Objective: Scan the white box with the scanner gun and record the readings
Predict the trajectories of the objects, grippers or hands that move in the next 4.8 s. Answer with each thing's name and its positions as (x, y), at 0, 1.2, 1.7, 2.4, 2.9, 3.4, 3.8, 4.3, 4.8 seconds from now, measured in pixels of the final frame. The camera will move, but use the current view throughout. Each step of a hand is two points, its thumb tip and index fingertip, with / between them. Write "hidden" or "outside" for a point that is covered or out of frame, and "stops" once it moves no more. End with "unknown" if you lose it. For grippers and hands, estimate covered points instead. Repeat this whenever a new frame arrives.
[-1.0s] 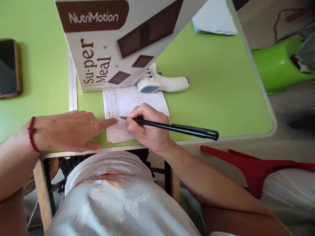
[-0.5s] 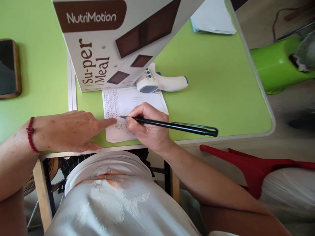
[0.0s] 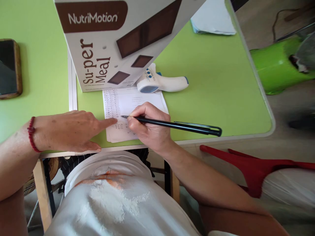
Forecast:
white NutriMotion box: (125, 42) hidden (115, 13) (120, 85) (118, 84) (118, 84) (124, 65) (114, 7) (124, 38)
white and blue scanner gun: (160, 82) (160, 82) (275, 20) (167, 120) (164, 118) (172, 120) hidden (155, 83) (158, 86)
black pen: (171, 125) (154, 109) stops
right hand: (129, 118)/(135, 123) (170, 95)/(164, 84) (196, 81)/(210, 51) (129, 153)/(133, 140) (127, 150)/(133, 144) (128, 152)/(135, 144) (149, 155)/(150, 147) (151, 95)/(152, 76) (166, 102)/(162, 101)

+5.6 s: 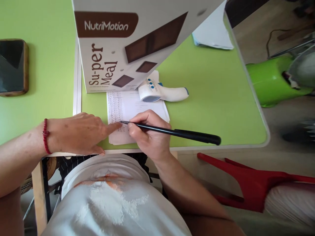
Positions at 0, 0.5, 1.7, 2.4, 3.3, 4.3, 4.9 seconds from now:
black pen: (170, 132) (166, 132) (170, 133) (171, 133) (172, 132) (189, 147) (155, 113)
left hand: (102, 149)/(118, 126) (103, 149)/(118, 128) (102, 149)/(117, 126) (103, 149)/(117, 127) (104, 149)/(117, 127) (103, 149)/(116, 127) (100, 140)/(104, 129)
right hand: (128, 123)/(133, 127) (129, 123)/(133, 130) (132, 124)/(135, 130) (132, 123)/(136, 130) (134, 123)/(137, 129) (152, 119)/(150, 120) (174, 114)/(165, 110)

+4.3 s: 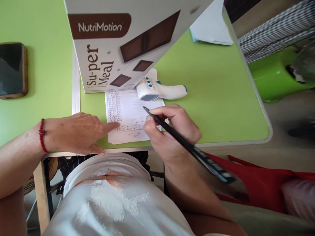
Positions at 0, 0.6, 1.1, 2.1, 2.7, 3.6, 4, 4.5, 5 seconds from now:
white NutriMotion box: (127, 43) (127, 43) (122, 29) (126, 81) (120, 87) (122, 79) outside (126, 21) (128, 44)
white and blue scanner gun: (159, 90) (159, 90) (152, 88) hidden hidden hidden hidden (156, 87) (160, 91)
black pen: (186, 144) (154, 112) (147, 112) (147, 112) (147, 112) (147, 112) (147, 112) (147, 112) (156, 111)
left hand: (102, 149)/(115, 127) (99, 140)/(103, 129) (90, 92)/(79, 48) (99, 106)/(114, 64) (96, 115)/(115, 82) (96, 114)/(113, 75) (102, 79)/(96, 32) (106, 69)/(96, 31) (83, 105)/(72, 107)
right hand: (150, 118)/(148, 118) (173, 113)/(164, 108) (155, 99)/(149, 83) unknown

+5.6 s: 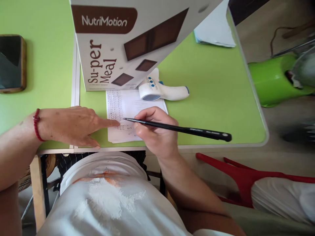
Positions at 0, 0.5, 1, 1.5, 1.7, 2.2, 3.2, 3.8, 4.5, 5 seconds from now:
left hand: (99, 143)/(120, 123) (99, 143)/(117, 124) (100, 143)/(117, 125) (101, 143)/(117, 125) (100, 143)/(117, 124) (100, 143)/(117, 125) (101, 143)/(119, 124) (100, 144)/(118, 124) (100, 143)/(117, 124) (78, 96)/(65, 92)
right hand: (133, 123)/(136, 123) (130, 124)/(135, 130) (129, 124)/(135, 131) (131, 123)/(136, 130) (131, 125)/(136, 131) (131, 124)/(137, 130) (133, 124)/(138, 130) (133, 123)/(139, 130) (163, 113)/(156, 113) (174, 105)/(166, 104)

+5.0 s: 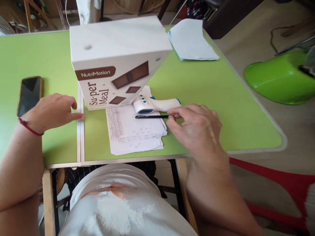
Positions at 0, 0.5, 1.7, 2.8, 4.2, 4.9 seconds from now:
white NutriMotion box: (118, 66) (115, 66) (124, 103) (122, 103) (116, 65) (120, 77)
white and blue scanner gun: (154, 104) (149, 103) (158, 134) (158, 135) (156, 99) (156, 99)
black pen: (154, 117) (178, 109) (178, 109) (178, 109) (178, 109) (166, 144)
left hand: (85, 115)/(75, 113) (105, 103)/(95, 91) (101, 138)/(115, 112) (98, 139)/(113, 112) (94, 112)/(88, 100) (105, 144)/(120, 128)
right hand: (172, 117)/(165, 116) (155, 110)/(146, 98) (127, 162)/(135, 155) (131, 164)/(135, 156) (158, 107)/(160, 104) (143, 136)/(142, 134)

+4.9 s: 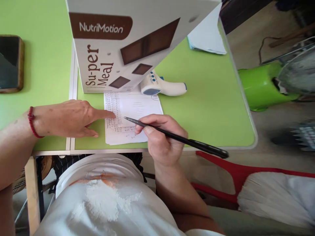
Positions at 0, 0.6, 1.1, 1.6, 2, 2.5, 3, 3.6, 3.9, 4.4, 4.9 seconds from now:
black pen: (176, 136) (167, 140) (163, 140) (164, 141) (164, 140) (165, 141) (166, 142) (168, 140) (168, 140) (163, 138) (153, 111)
left hand: (97, 132)/(115, 115) (98, 136)/(115, 127) (98, 136)/(115, 126) (97, 137)/(115, 126) (98, 137)/(115, 126) (98, 134)/(111, 124) (97, 132)/(111, 122) (97, 133)/(111, 122) (97, 133)/(111, 122) (95, 131)/(104, 124) unknown
right hand: (141, 126)/(140, 124) (127, 128)/(130, 131) (127, 129)/(128, 133) (126, 129)/(128, 133) (127, 129)/(129, 133) (128, 128)/(130, 133) (128, 128)/(131, 134) (130, 127)/(131, 132) (130, 127)/(132, 132) (152, 117)/(148, 112) (168, 101)/(163, 95)

